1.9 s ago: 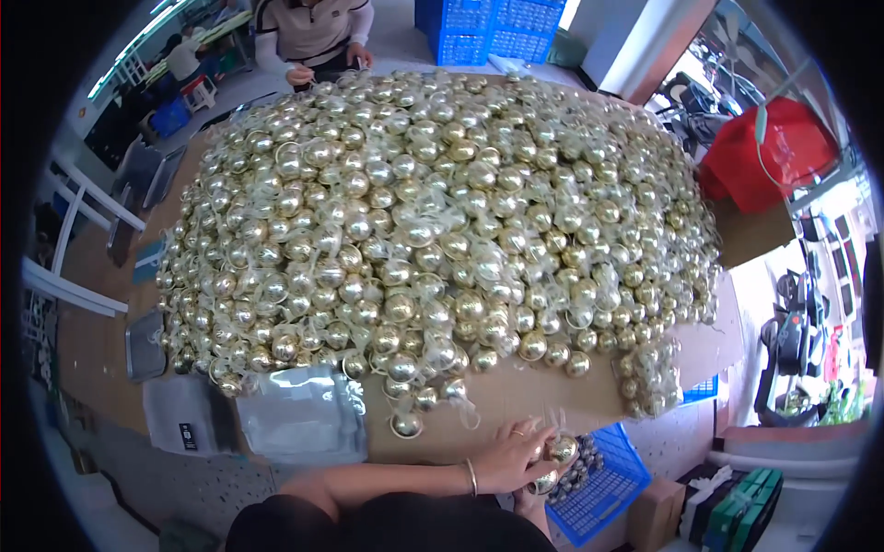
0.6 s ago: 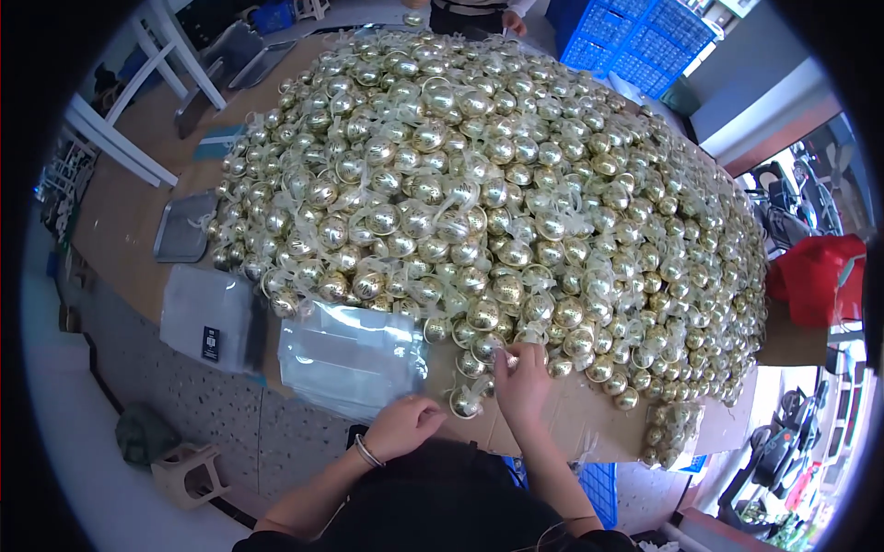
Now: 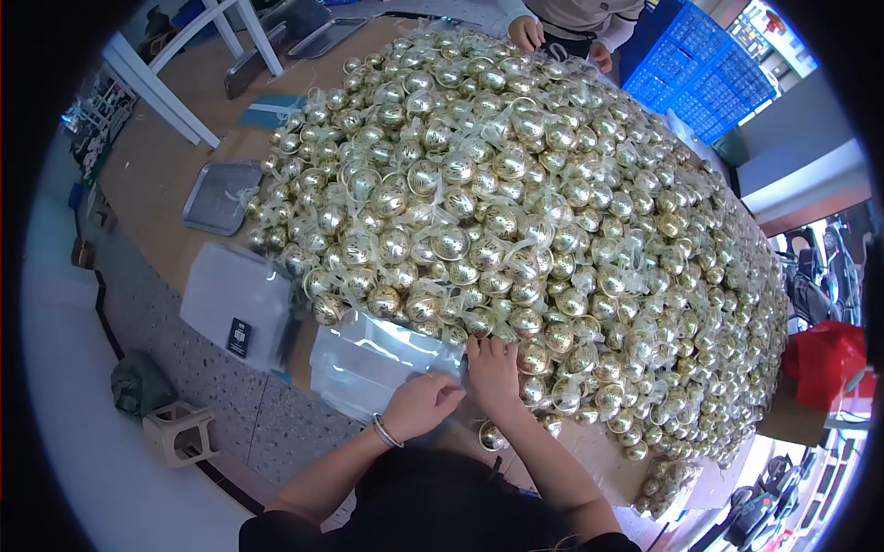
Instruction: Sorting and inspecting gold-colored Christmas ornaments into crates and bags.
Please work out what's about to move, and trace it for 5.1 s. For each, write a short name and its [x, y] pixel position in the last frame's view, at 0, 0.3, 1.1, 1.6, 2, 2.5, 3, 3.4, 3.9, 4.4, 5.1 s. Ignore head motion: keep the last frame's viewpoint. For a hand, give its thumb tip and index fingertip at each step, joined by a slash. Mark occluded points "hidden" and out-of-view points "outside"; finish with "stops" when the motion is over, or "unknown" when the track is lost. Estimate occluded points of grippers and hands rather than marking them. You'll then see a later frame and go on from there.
bunch of gold ornaments: hidden hidden hidden hidden [517, 397] [522, 385] [557, 433] [558, 527] hidden hidden hidden
gold ball ornament: hidden [492, 356] [500, 417] [494, 432] hidden hidden hidden hidden hidden hidden hidden
gold ball ornament: hidden hidden hidden hidden hidden hidden hidden [492, 410] [487, 407] [507, 446] [612, 374]
left hand: [460, 397]/[452, 391] [460, 385]/[455, 369] [482, 343]/[475, 336] [486, 341]/[485, 336] [492, 390]/[501, 359] [507, 386]/[499, 327] [537, 443]/[545, 404] [528, 480]/[529, 467] [487, 415]/[491, 389] [497, 417]/[501, 430] [495, 411]/[485, 397]
right hand: [477, 366]/[478, 342] [480, 376]/[511, 323] [503, 400]/[507, 396] [488, 405]/[485, 401] [502, 451]/[516, 442] [523, 406]/[539, 374] [592, 433]/[562, 413] [576, 539]/[562, 516] [564, 482]/[543, 475] [497, 441]/[507, 426] [597, 375]/[610, 377]

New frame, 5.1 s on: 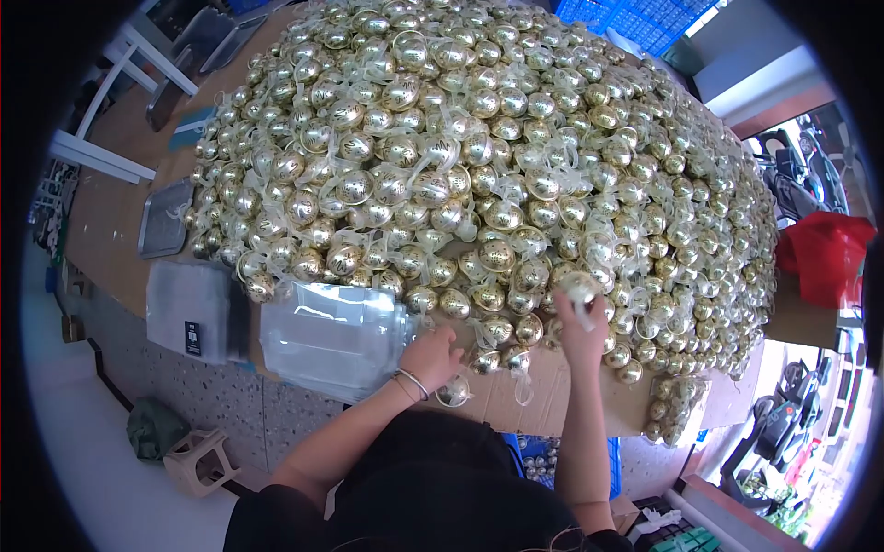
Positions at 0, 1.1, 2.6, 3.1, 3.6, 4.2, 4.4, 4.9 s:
gold ball ornament: hidden hidden hidden hidden hidden [534, 380] [588, 454] hidden
left hand: [459, 353]/[446, 341] [504, 325]/[493, 292] [472, 346]/[453, 336] [446, 311]/[441, 297] [450, 297]/[453, 260] [450, 290]/[448, 277] [430, 283]/[428, 270] [367, 283]/[364, 272]
right hand: [560, 293]/[580, 295] [543, 313]/[552, 301] [608, 439]/[592, 423] [595, 437]/[568, 432] [485, 318]/[489, 304] [580, 358]/[564, 364] [594, 438]/[588, 443] [470, 294]/[475, 284]

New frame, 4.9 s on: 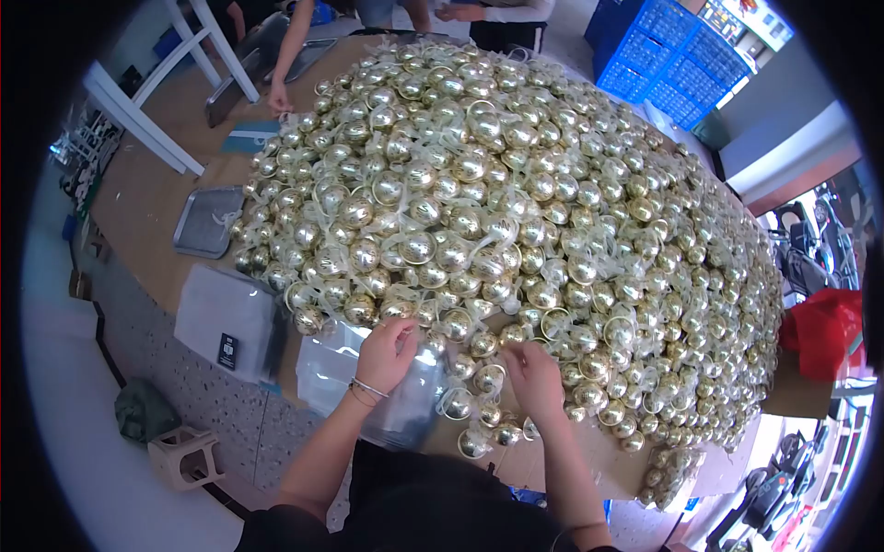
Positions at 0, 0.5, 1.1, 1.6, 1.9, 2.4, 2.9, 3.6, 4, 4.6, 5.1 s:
left hand: [416, 337]/[414, 326] [406, 343]/[404, 331] [433, 347]/[433, 336] [418, 341]/[419, 328] [427, 340]/[426, 328] [431, 350]/[431, 339] [437, 377]/[435, 366] [342, 333]/[302, 310] [372, 305]/[344, 264] [448, 267]/[455, 218] [351, 222]/[343, 194]
right hand: [508, 360]/[512, 352] [523, 302]/[523, 315] [555, 301]/[563, 303] [524, 279]/[531, 283] [520, 283]/[528, 275] [554, 322]/[549, 329] [576, 490]/[577, 487] [383, 361]/[405, 336] [402, 287]/[379, 290] [492, 248]/[468, 238] [492, 270]/[487, 269]

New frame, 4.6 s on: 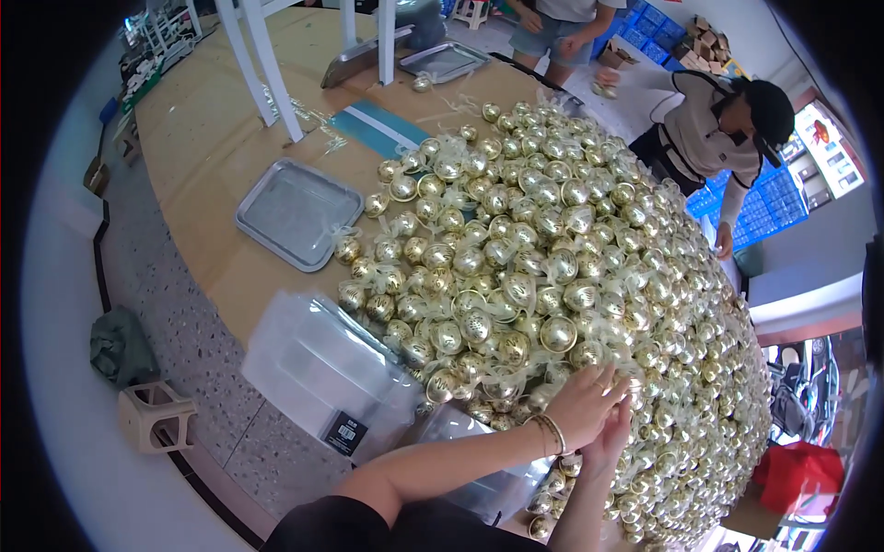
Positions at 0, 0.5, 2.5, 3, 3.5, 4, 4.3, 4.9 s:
bunch of gold ornaments: hidden hidden [654, 293] [659, 317] [664, 343] [672, 359] [632, 373] [645, 378]
left hand: [598, 406]/[620, 370] [511, 323]/[513, 290] [518, 335]/[528, 298] [538, 336]/[547, 308] [602, 283]/[602, 262] [646, 276]/[634, 277] [650, 347]/[646, 346] [584, 260]/[582, 252]
right hand: [628, 395]/[607, 376] [617, 410]/[610, 405] [656, 308]/[644, 315] [611, 266]/[626, 272] [697, 305]/[688, 325] [698, 339]/[683, 349] [635, 360]/[630, 369] [609, 342]/[631, 357]

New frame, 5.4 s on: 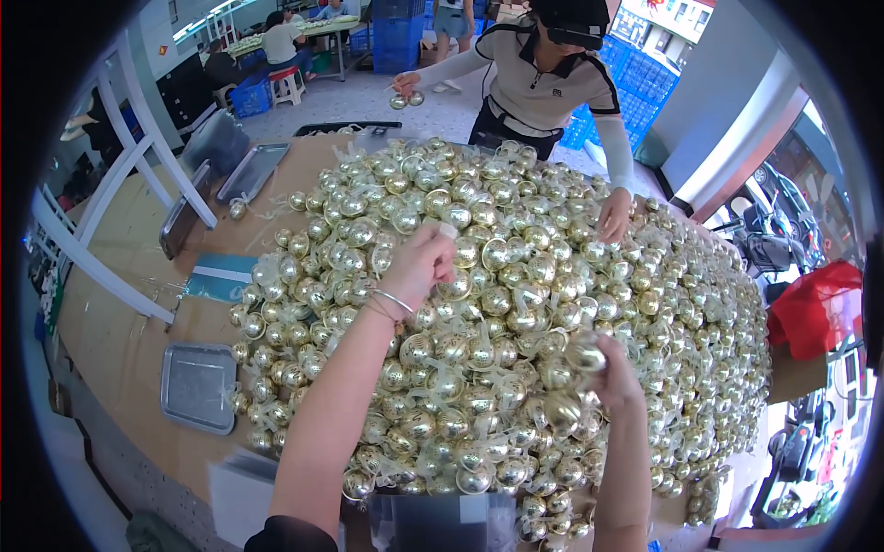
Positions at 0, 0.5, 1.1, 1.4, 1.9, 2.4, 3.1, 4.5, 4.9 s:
bunch of gold ornaments: [569, 375] outside outside hidden hidden hidden hidden hidden hidden
left hand: [445, 237]/[449, 241] [576, 351]/[579, 342] outside [619, 518]/[616, 506] [524, 477]/[520, 459] [422, 322]/[428, 305] [413, 280]/[413, 277] [487, 366]/[483, 353] [521, 330]/[512, 331]
right hand: [594, 340]/[576, 346] [679, 530]/[658, 524] outside outside [507, 312]/[519, 284] [492, 317]/[495, 308] [527, 344]/[522, 363] [684, 519]/[675, 523] [602, 379]/[601, 375]

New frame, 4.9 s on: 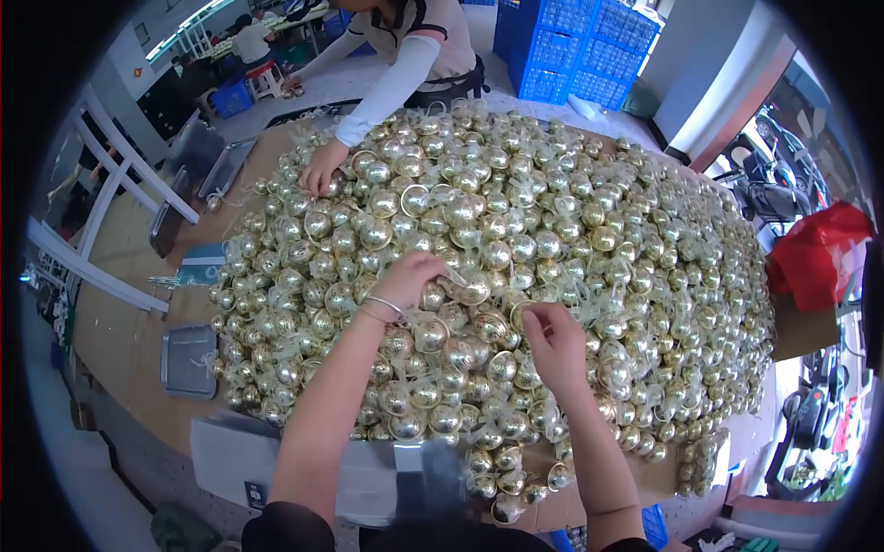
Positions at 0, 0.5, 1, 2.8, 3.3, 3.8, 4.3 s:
gold ornament with ring and ribbon: [470, 288] [382, 276] [372, 322] hidden hidden hidden hidden
left hand: [442, 270]/[439, 273] [326, 237]/[348, 236] [348, 260]/[357, 272] [555, 509]/[560, 495] [430, 339]/[443, 309] [396, 269]/[411, 263] [427, 283]/[424, 262]
right hand: [529, 317]/[531, 313] [456, 297]/[468, 276] [482, 296]/[484, 256] [657, 529]/[638, 511] [515, 306]/[501, 295] [537, 271]/[530, 276] [507, 295]/[507, 288]

